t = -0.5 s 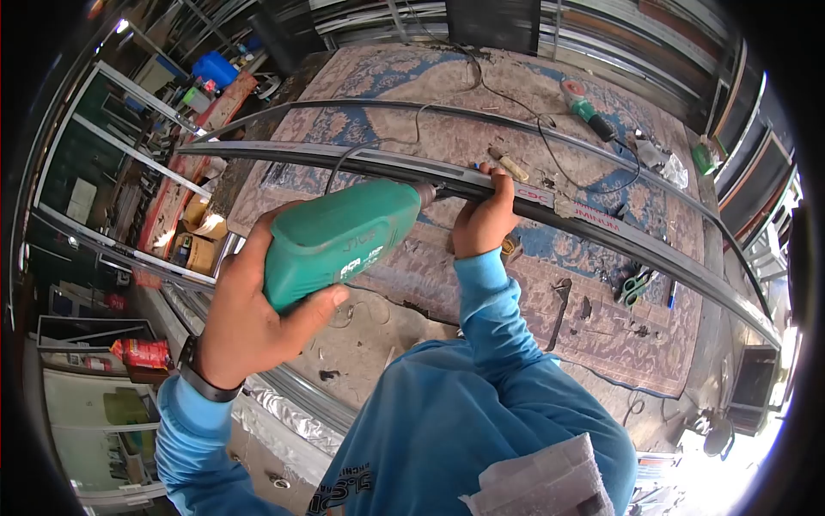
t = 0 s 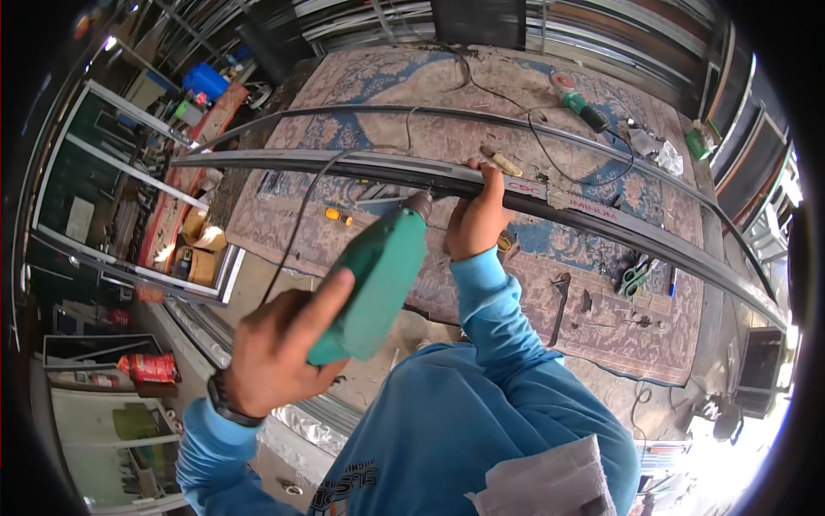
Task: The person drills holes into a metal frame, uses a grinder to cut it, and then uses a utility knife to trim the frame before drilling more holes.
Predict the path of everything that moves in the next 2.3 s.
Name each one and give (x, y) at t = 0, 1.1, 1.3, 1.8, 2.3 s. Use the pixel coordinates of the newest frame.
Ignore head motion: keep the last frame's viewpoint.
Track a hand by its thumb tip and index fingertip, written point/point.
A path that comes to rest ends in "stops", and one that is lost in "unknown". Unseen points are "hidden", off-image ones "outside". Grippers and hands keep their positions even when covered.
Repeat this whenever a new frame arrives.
green electric drill: (376, 281) (309, 252) (308, 251) (314, 247) (293, 243)
left hand: (340, 343)/(349, 270) (309, 311)/(270, 234) (309, 310)/(270, 232) (316, 309)/(275, 229) (300, 293)/(262, 221)

